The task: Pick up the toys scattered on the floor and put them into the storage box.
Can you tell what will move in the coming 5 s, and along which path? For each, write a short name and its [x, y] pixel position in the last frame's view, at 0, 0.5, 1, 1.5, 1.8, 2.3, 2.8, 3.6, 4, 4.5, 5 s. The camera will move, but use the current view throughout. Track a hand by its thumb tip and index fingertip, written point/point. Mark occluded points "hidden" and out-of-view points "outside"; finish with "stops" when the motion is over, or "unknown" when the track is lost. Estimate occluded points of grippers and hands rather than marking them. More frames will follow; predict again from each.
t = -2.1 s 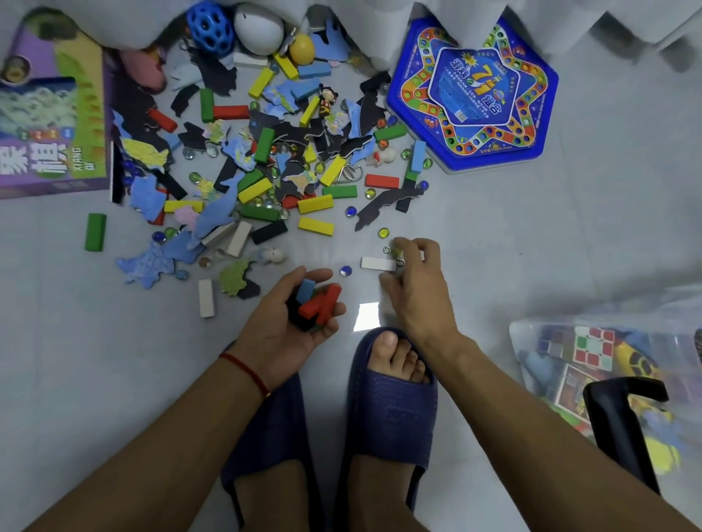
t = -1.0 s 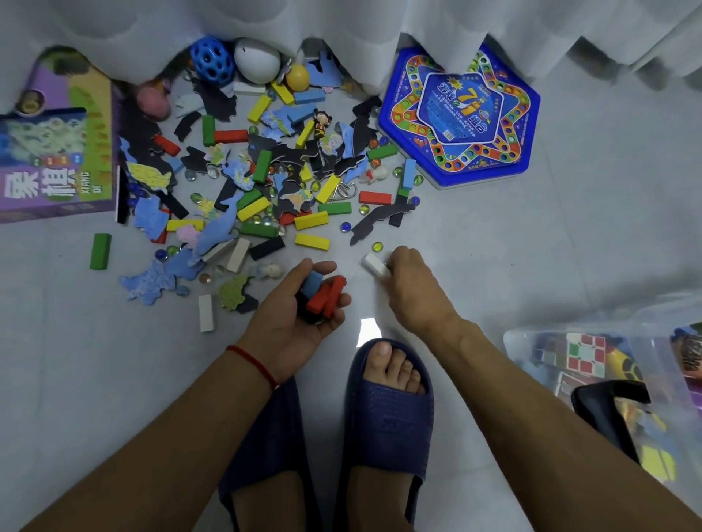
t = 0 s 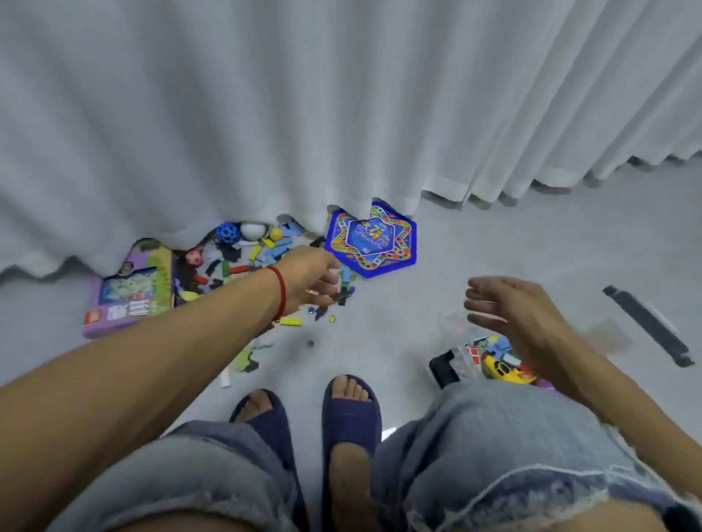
blue turtle-shaped cutout: [194, 350] [194, 350] [194, 350] [202, 348] [197, 349] [200, 344] [176, 360] [174, 350] [227, 304] [530, 260] hidden
green and black animal cutout: [245, 360] [245, 360] [245, 360] [245, 352] [237, 357] [221, 369] [189, 381] [187, 373] [237, 327] hidden hidden
blue dolphin cutout: [232, 320] [232, 320] [232, 320] [232, 320] [232, 320] [232, 320] hidden hidden [302, 301] [583, 311] hidden
left hand: [336, 265]/[339, 271] [199, 387]/[194, 382] [210, 366]/[198, 342] [217, 368]/[204, 348] [214, 363]/[194, 348] [201, 342]/[229, 339] [185, 358]/[190, 351] [178, 350]/[185, 342] [240, 294]/[248, 298] [588, 224]/[544, 220] [350, 261]/[349, 269]
right hand: [476, 289]/[468, 293] [275, 349]/[272, 336] [242, 370]/[245, 346] [249, 360]/[251, 343] [264, 349]/[255, 341] [214, 340]/[216, 350] [230, 335]/[209, 321] [239, 318]/[219, 314] [296, 270]/[296, 269] [633, 277]/[606, 283] [499, 258]/[467, 266]

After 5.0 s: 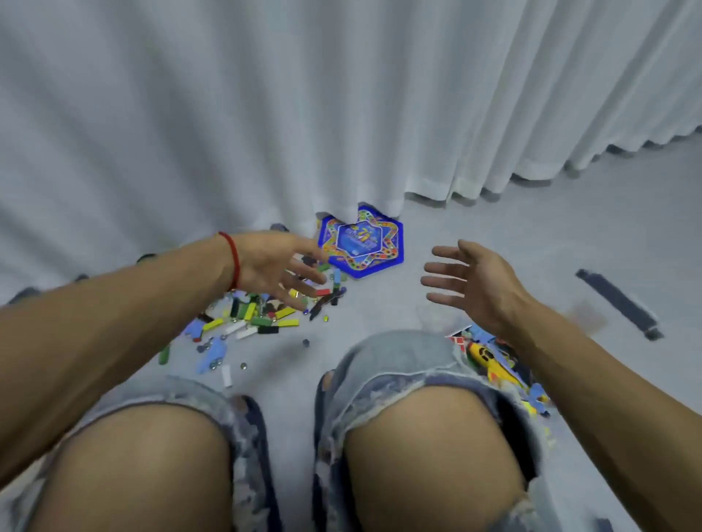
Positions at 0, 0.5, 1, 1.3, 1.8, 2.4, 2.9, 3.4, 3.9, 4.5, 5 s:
light blue sea animal cutout: [213, 354] [213, 354] [213, 354] [213, 354] [213, 354] [217, 342] [219, 361] [196, 360] [182, 356] [338, 262] hidden
white block: [227, 375] [227, 375] [228, 372] [204, 389] [206, 357] [220, 357] [216, 373] [189, 368] [179, 372] [333, 261] hidden
white block: [246, 332] [246, 332] [246, 332] [246, 332] [246, 332] [246, 332] [245, 321] [244, 310] [313, 304] [436, 295] hidden
left hand: [325, 258]/[327, 266] [204, 398]/[178, 389] [237, 375]/[222, 379] [208, 393]/[197, 399] [203, 362]/[197, 368] [223, 361]/[209, 357] [226, 371]/[209, 368] [200, 360]/[205, 361] [181, 355]/[195, 352] [339, 243]/[354, 261] [359, 246]/[362, 257]
right hand: [460, 247]/[434, 257] [274, 353]/[263, 337] [259, 373]/[248, 366] [237, 360]/[221, 356] [230, 365]/[213, 362] [255, 316]/[243, 321] [237, 334]/[241, 326] [227, 300]/[225, 315] [219, 328]/[214, 315] [432, 276]/[421, 278] [514, 273]/[486, 277]

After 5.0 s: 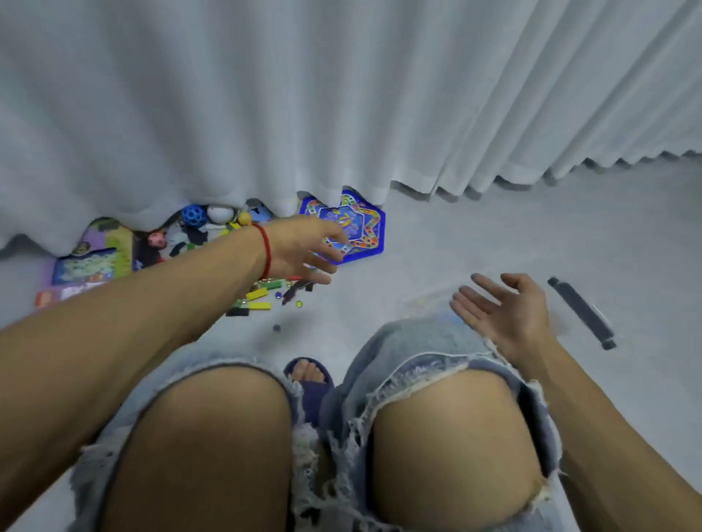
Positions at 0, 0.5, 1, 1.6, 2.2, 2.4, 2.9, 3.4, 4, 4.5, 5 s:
green block: [120, 327] [120, 327] [120, 327] [125, 323] [132, 331] [131, 336] [145, 332] [155, 347] [168, 367] [208, 345] [253, 321]
blue fish cutout: [155, 300] [155, 300] [155, 300] [155, 300] [153, 303] [150, 304] [149, 317] [149, 332] [153, 361] [156, 382] [161, 384]
blue marble: [276, 328] [276, 328] [276, 328] [276, 328] [276, 328] [276, 328] [276, 328] [276, 328] [276, 328] [276, 328] [319, 304]
left hand: [347, 236]/[348, 247] [141, 371]/[139, 367] [136, 435]/[131, 428] [121, 328]/[113, 328] [126, 332]/[138, 322] [118, 327]/[134, 322] [134, 312]/[150, 312] [154, 317]/[178, 310] [158, 345]/[164, 342] [159, 366]/[166, 363] [163, 367]/[174, 364]
right hand: [499, 279]/[470, 279] [268, 326]/[265, 319] [219, 342]/[210, 340] [171, 334]/[166, 333] [149, 312]/[158, 291] [150, 310]/[156, 291] [168, 284]/[171, 282] [151, 316]/[153, 319] [269, 301]/[264, 304] [257, 407]/[246, 387] [223, 381]/[218, 380]

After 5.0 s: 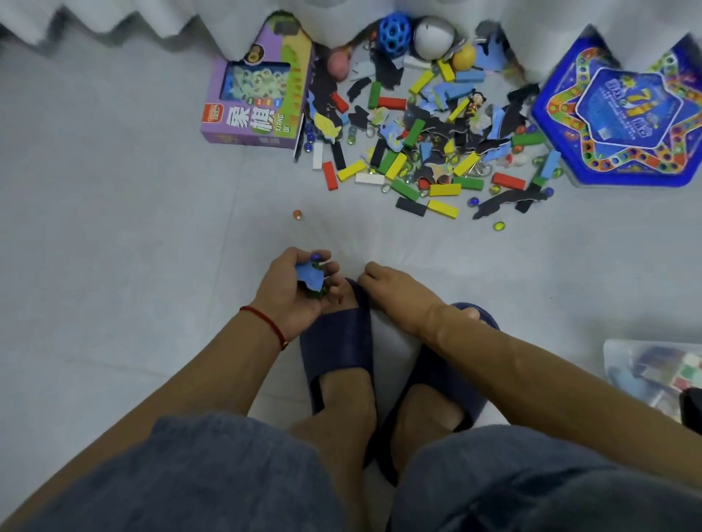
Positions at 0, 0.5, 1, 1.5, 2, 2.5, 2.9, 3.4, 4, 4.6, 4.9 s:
green block: [459, 250] [592, 250] outside hidden hidden hidden hidden hidden hidden hidden hidden
blue fish cutout: [310, 276] [659, 229] hidden hidden hidden hidden hidden hidden hidden hidden hidden
blue marble: [560, 329] outside hidden hidden hidden hidden hidden hidden hidden hidden hidden
black block: [411, 206] [411, 206] [411, 206] [411, 206] [411, 206] [421, 212] [406, 205] [288, 207] [350, 203] [466, 212] [577, 222]
green block: [405, 190] [405, 190] [405, 190] [405, 190] [403, 193] [400, 196] [399, 199] hidden hidden hidden [594, 227]
red block: [509, 181] [509, 181] [509, 181] [509, 181] [509, 181] [511, 181] [526, 195] [487, 178] [435, 209] [508, 226] outside
long black-backed animal cutout: [507, 200] [507, 200] [507, 200] [507, 200] [507, 200] [501, 184] [516, 204] [478, 187] [431, 223] [510, 245] outside
yellow block: [443, 208] [443, 208] [443, 208] [443, 208] [443, 208] [443, 208] [443, 208] [443, 208] [464, 215] [489, 223] outside
left hand: [316, 257]/[329, 260] outside unknown
right hand: [371, 292]/[366, 287] outside outside [528, 236]/[522, 236] [509, 205]/[505, 170] [510, 192]/[513, 174] [507, 209]/[521, 203] [474, 186]/[488, 179] [450, 218]/[446, 211] [499, 215]/[483, 227] outside

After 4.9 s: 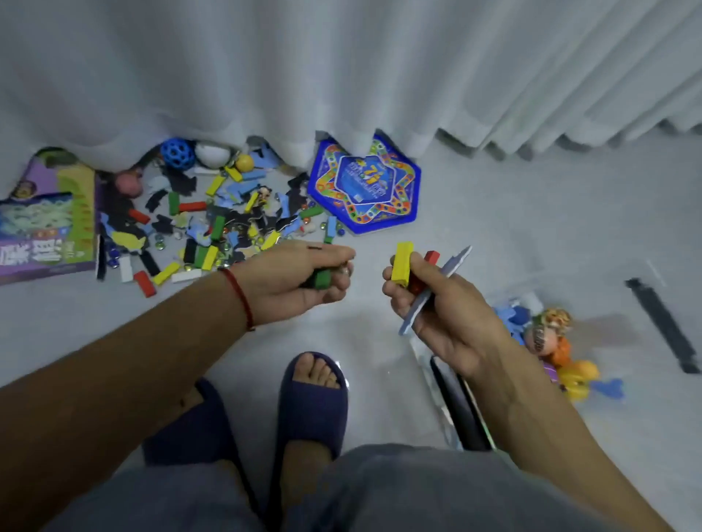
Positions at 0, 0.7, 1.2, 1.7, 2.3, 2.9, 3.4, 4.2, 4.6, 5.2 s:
black block: [325, 254] [325, 254] [325, 254] [280, 281] [268, 295] [273, 297] [286, 291] hidden hidden hidden
light blue and green block pair: [331, 229] [331, 229] [331, 229] [331, 229] [326, 226] [336, 245] [342, 251] hidden hidden hidden
left hand: [353, 253]/[355, 257] [441, 229]/[427, 233] [247, 282]/[248, 273] [268, 254]/[291, 263] [263, 268]/[277, 277] [267, 270]/[283, 279] [278, 264]/[295, 273] [445, 246]/[431, 251] [190, 285]/[195, 290] [176, 195]/[167, 173]
right hand: [411, 258]/[393, 267] [604, 301]/[581, 301] [323, 255]/[340, 242] [277, 267]/[287, 264] [329, 237]/[331, 219] [335, 259]/[339, 236] [343, 254]/[346, 249] [613, 342]/[594, 339] [343, 268]/[338, 272] [242, 173]/[232, 148]

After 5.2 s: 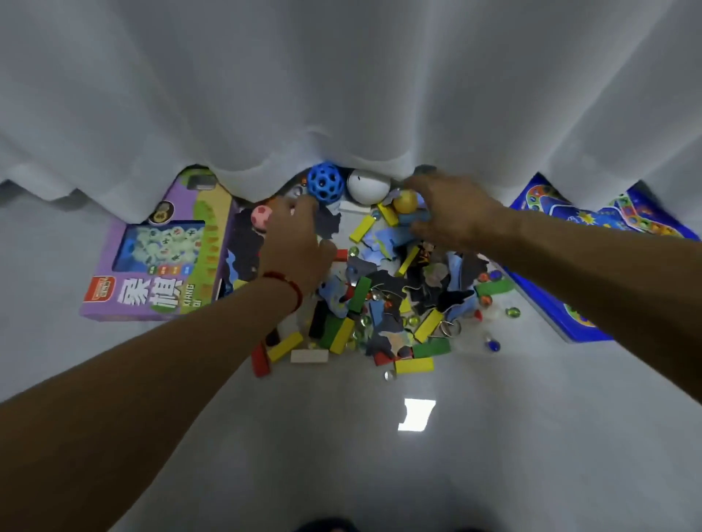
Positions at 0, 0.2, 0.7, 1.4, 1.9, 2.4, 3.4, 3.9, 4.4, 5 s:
blue lattice ball: [325, 182] [331, 180] [307, 187] outside outside outside stops
orange ping-pong ball: [405, 202] [405, 202] [405, 202] [405, 202] [405, 202] [405, 202] [457, 202] [433, 216] outside hidden
left hand: [318, 242]/[313, 210] [330, 199]/[327, 163] [321, 201]/[298, 177] unknown
right hand: [411, 222]/[403, 182] [379, 198]/[369, 149] [356, 198]/[350, 149] unknown

